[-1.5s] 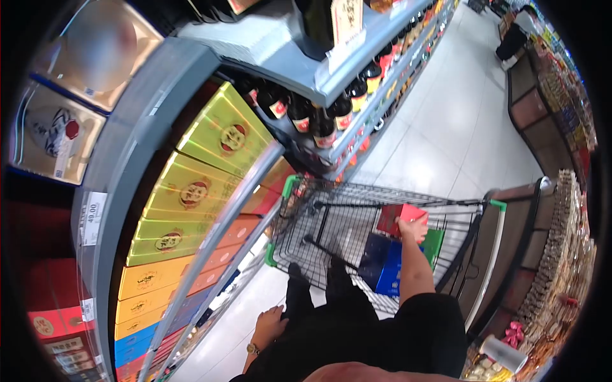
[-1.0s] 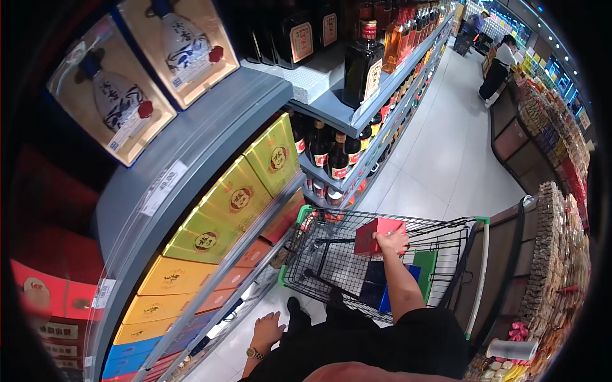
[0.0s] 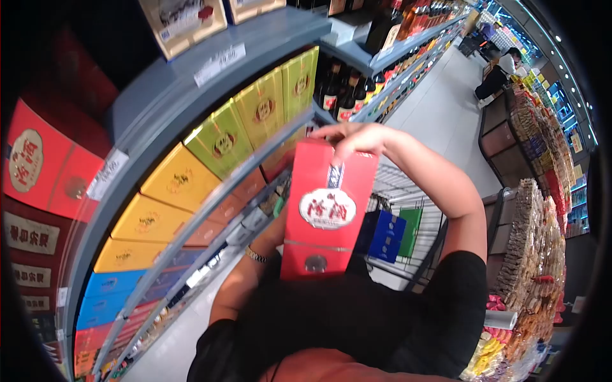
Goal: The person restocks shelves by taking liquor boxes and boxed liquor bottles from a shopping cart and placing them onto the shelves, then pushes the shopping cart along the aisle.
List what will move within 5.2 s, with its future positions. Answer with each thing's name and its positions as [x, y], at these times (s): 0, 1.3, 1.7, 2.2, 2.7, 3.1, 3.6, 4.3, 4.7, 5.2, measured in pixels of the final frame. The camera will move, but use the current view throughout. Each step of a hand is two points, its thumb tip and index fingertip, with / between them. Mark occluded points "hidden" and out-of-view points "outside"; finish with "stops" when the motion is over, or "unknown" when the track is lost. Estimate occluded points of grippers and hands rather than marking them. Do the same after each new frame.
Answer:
red Fenjiu liquor box: [325, 208] [280, 219] [285, 220] [298, 223] [300, 223] [301, 222] [301, 223] [308, 217] [319, 211] [318, 206]
left hand: [299, 196]/[318, 196] [259, 231]/[265, 216] [268, 255]/[257, 209] [278, 261]/[256, 206] unknown
right hand: [337, 168]/[311, 144] [313, 235]/[303, 190] [316, 236]/[304, 192] [301, 235]/[292, 204] [301, 245]/[293, 213] [300, 243]/[293, 216] [300, 237]/[313, 193] [342, 198]/[312, 192] [342, 184]/[304, 180] [353, 184]/[316, 174]

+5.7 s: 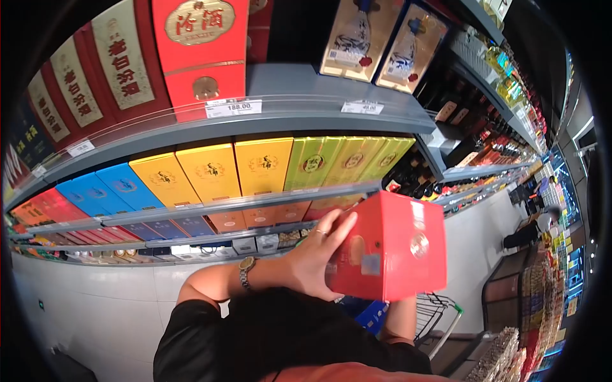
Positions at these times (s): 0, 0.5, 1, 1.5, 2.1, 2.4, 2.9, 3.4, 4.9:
red Fenjiu liquor box: [387, 246] [470, 122] [342, 23] [311, 33] [296, 29] [279, 73] stops
left hand: [344, 290]/[350, 209] [362, 98]/[468, 1] [299, 10]/outside outside outside [233, 33]/outside [259, 266]/[264, 252] [287, 260]/[297, 247] [280, 291]/[281, 276]
right hand: [411, 274]/[410, 237] [451, 151]/[474, 97] [346, 77]/[360, 23] [334, 38]/[325, 8] [320, 41]/[315, 11] [376, 101]/[420, 48] [411, 282]/[422, 276] [369, 319]/[378, 321] [373, 317]/[388, 292]

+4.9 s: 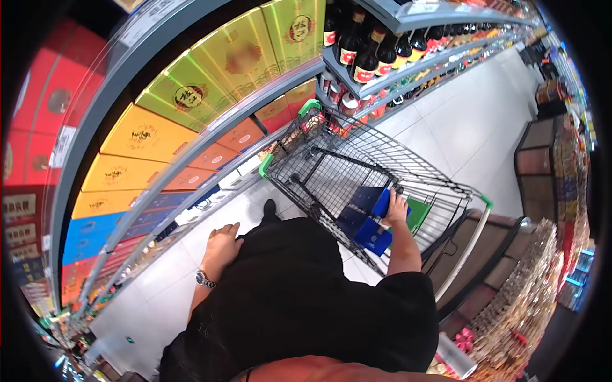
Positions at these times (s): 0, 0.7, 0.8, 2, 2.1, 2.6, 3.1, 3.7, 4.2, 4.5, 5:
blue boxed liquor bottle: [379, 203] [359, 187] [358, 191] [335, 179] [308, 174] [297, 149] [283, 136] [287, 130] outside hidden hidden
left hand: [241, 241]/[238, 224] [261, 221]/[265, 208] [267, 213]/[274, 205] [223, 233]/[262, 200] [212, 236]/[251, 197] [215, 215]/[245, 178] [213, 219]/[240, 174] [220, 229]/[219, 162] [198, 230]/[166, 155] [181, 245]/[143, 190] [179, 252]/[167, 235]
right hand: [383, 222]/[393, 188] [376, 221]/[366, 180] [378, 229]/[364, 191] [444, 240]/[452, 202] [391, 277]/[406, 215] [333, 196]/[344, 155] [330, 169]/[337, 131] [326, 184]/[322, 146] [332, 169]/[265, 120] unknown

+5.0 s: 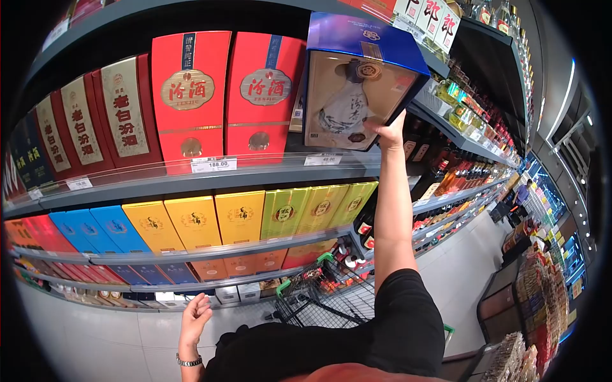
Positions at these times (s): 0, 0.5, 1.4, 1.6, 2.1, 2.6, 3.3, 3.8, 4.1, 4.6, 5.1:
blue boxed liquor bottle: [359, 86] [346, 106] [331, 108] [331, 108] [319, 134] stops
blue boxed liquor bottle: [341, 348] [341, 348] [341, 348] [341, 348] [341, 348] [341, 348] [357, 354] [355, 354] [359, 349] [396, 321] [404, 299]
wire shopping cart with green trim: [335, 296] [335, 296] [335, 296] [335, 296] [335, 296] [335, 296] [382, 321] [381, 317] [377, 316] [355, 295] [355, 295]
left hand: [212, 312]/[203, 294] [204, 310]/[200, 297] [210, 302]/[209, 291] [210, 302]/[210, 291] [219, 299]/[221, 288] [263, 304]/[267, 295] [288, 324]/[293, 311] [294, 328]/[295, 311] [296, 329]/[294, 317] [319, 317]/[319, 318] [356, 290]/[362, 304]
right hand: [364, 127]/[382, 88] [359, 126]/[360, 100] [346, 120]/[341, 101] [345, 121]/[342, 104] [386, 167]/[401, 155] [358, 335]/[360, 334] [344, 371]/[358, 364] [342, 368]/[356, 347] [347, 364]/[359, 344] [393, 353]/[385, 330] [431, 316]/[428, 311]

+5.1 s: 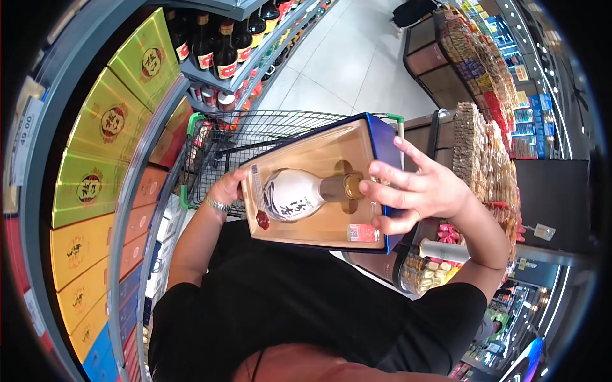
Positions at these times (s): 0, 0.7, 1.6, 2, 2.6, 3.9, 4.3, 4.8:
blue boxed liquor bottle: [320, 186] [272, 162] [240, 84] hidden hidden hidden hidden hidden
wire shopping cart with green trim: [268, 143] [268, 143] [268, 143] [268, 143] [268, 143] [268, 143] [268, 143] [284, 165]
left hand: [246, 164]/[268, 166] [202, 206]/[205, 178] [180, 247]/[99, 180] [144, 253]/[88, 211] [153, 287]/[136, 278] [155, 277]/[140, 264] [165, 264]/[151, 249] [220, 250]/[207, 233]
right hand: [383, 196]/[377, 211] [312, 187]/[308, 149] [296, 173]/[283, 106] unknown

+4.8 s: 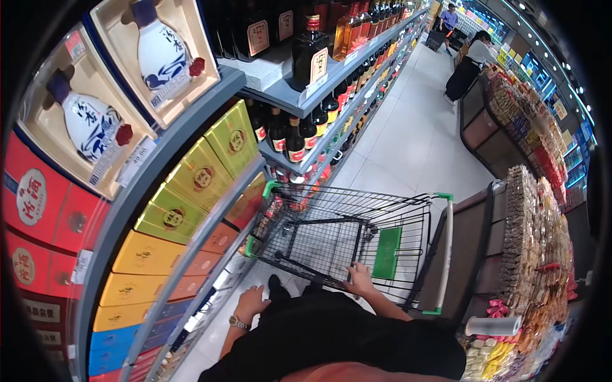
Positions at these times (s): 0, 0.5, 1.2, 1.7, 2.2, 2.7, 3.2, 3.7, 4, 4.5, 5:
wire shopping cart with green trim: [339, 241] [344, 243] [347, 272] [354, 286] [368, 302] [347, 316] [323, 308] [319, 297] [312, 293] [318, 280] [362, 243]
left hand: [269, 302]/[262, 286] [320, 289]/[323, 282] [332, 321]/[333, 314] [343, 328]/[335, 319] [417, 258]/[400, 247] [386, 273]/[377, 264] [381, 276]/[369, 272] [380, 274]/[367, 269] [376, 271]/[368, 275] [374, 238]/[373, 247] [397, 193]/[387, 195]
right hand: [343, 283]/[347, 267] [432, 289]/[451, 276] [442, 283]/[446, 277] [429, 272]/[435, 260] [406, 284]/[406, 278] [396, 312]/[389, 307] [417, 226]/[416, 224] [393, 171]/[390, 169] [370, 81]/[369, 72] [350, 83]/[350, 73] [374, 204]/[367, 201]

